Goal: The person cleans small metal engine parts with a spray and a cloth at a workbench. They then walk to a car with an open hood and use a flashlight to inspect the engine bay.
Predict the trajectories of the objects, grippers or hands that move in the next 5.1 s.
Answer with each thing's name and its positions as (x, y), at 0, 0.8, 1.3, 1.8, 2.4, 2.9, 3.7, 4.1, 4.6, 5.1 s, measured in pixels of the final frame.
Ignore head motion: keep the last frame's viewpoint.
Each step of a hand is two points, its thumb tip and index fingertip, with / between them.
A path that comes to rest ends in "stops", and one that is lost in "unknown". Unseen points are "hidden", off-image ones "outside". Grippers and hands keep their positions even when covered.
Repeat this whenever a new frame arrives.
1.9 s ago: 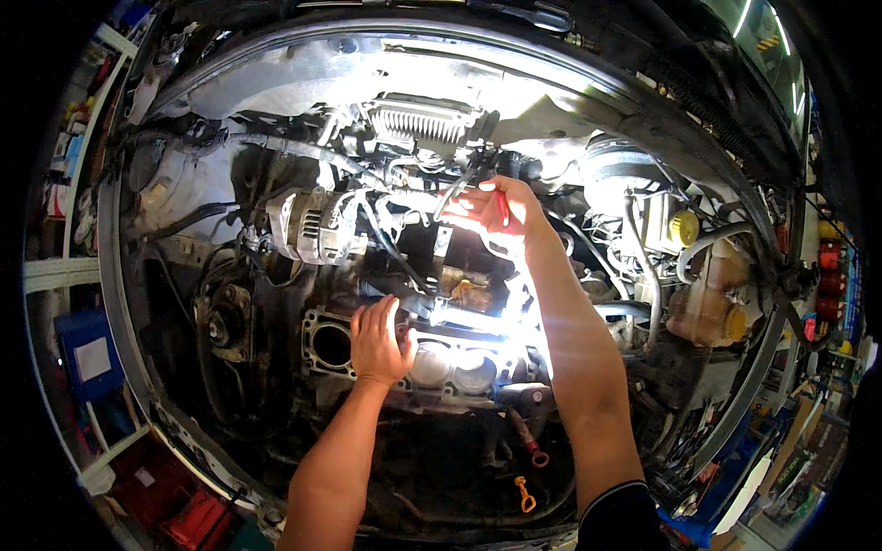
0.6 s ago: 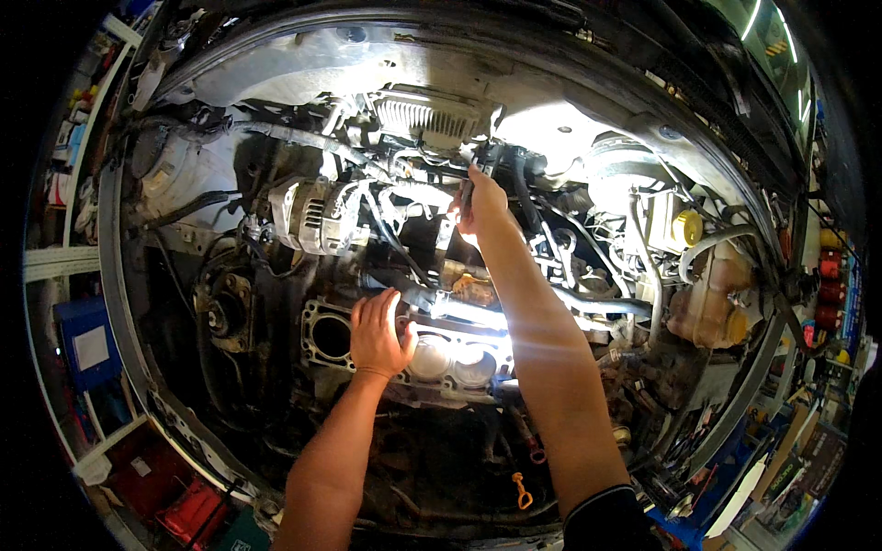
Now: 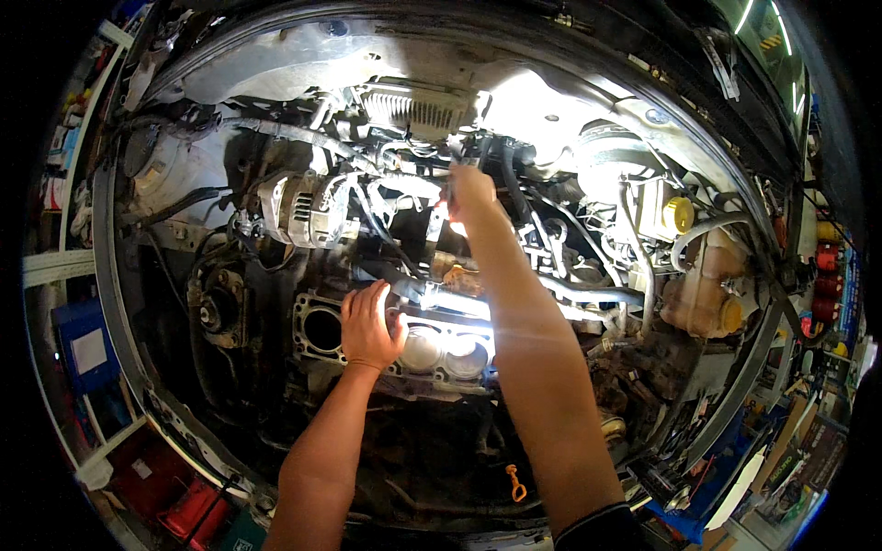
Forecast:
red-handled pliers: (455, 172) (460, 168) (435, 188) (444, 169) (451, 181) (477, 163) (453, 171) (417, 222) (550, 542) (654, 496)
left hand: (400, 315)/(386, 285) (398, 316)/(384, 286) (399, 316)/(384, 286) (399, 315)/(385, 287) (399, 316)/(385, 288) (398, 317)/(384, 290) (400, 317)/(386, 291) (397, 313)/(383, 286) (386, 294)/(375, 273) (386, 304)/(377, 281)
right hand: (452, 162)/(446, 179) (462, 151)/(458, 160) (442, 163)/(435, 170) (459, 158)/(439, 165) (445, 169)/(447, 182) (471, 163)/(461, 178) (460, 160)/(439, 167) (395, 245)/(402, 242) (544, 534)/(557, 529) (641, 489)/(647, 492)

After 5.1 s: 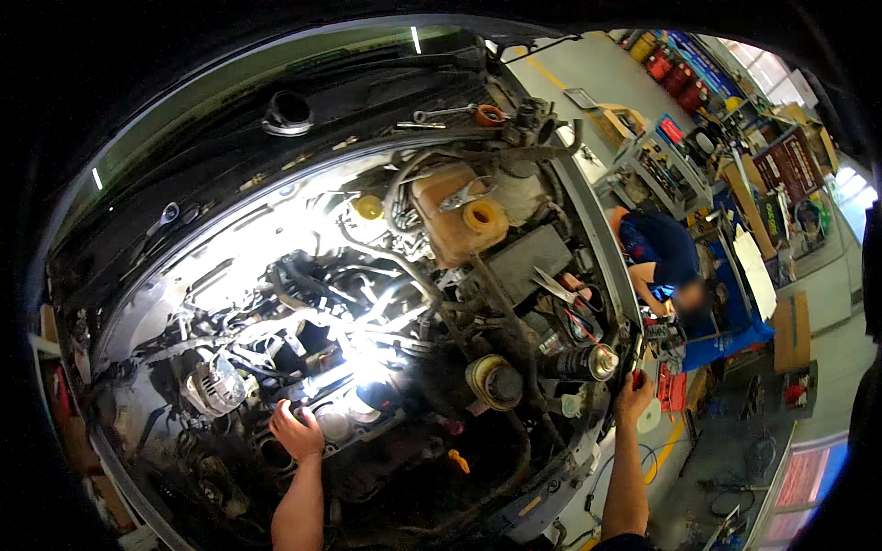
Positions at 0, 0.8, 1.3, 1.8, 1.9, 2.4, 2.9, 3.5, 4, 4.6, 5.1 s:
red-handled pliers: (637, 372) (617, 401) stops
silver slip-joint pliers: (464, 194) (464, 194) (464, 194) (401, 199) (330, 264) (282, 297) (283, 290) (279, 296) (285, 287) stops
right hand: (631, 375)/(640, 372) (593, 226)/(584, 209) (509, 192)/(481, 169) (391, 241)/(393, 234) (310, 274)/(324, 295) (277, 296)/(268, 310) (278, 288)/(267, 298) (275, 292)/(265, 306) (274, 284)/(269, 299) stops

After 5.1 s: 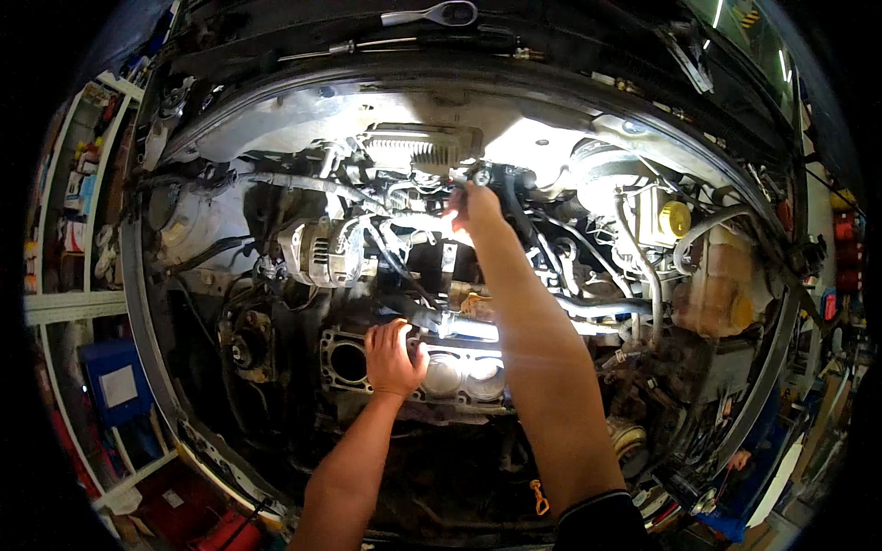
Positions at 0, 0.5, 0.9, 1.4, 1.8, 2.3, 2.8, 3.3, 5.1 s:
silver slip-joint pliers: (471, 185) (470, 200) (475, 205) (472, 212) (453, 210) (747, 181) (741, 169) hidden hidden
left hand: (421, 344)/(408, 325) (419, 343)/(407, 324) (423, 343)/(410, 325) (423, 342)/(411, 323) (419, 344)/(405, 326) (420, 342)/(409, 324) (422, 342)/(409, 325) (414, 339)/(403, 322) (430, 457)/(419, 432)
right hand: (467, 181)/(456, 189) (455, 195)/(451, 204) (466, 195)/(458, 208) (463, 206)/(445, 215) (437, 217)/(436, 258) (739, 187)/(749, 164) (736, 169)/(754, 150) (396, 419)/(426, 391) (467, 512)/(476, 515)

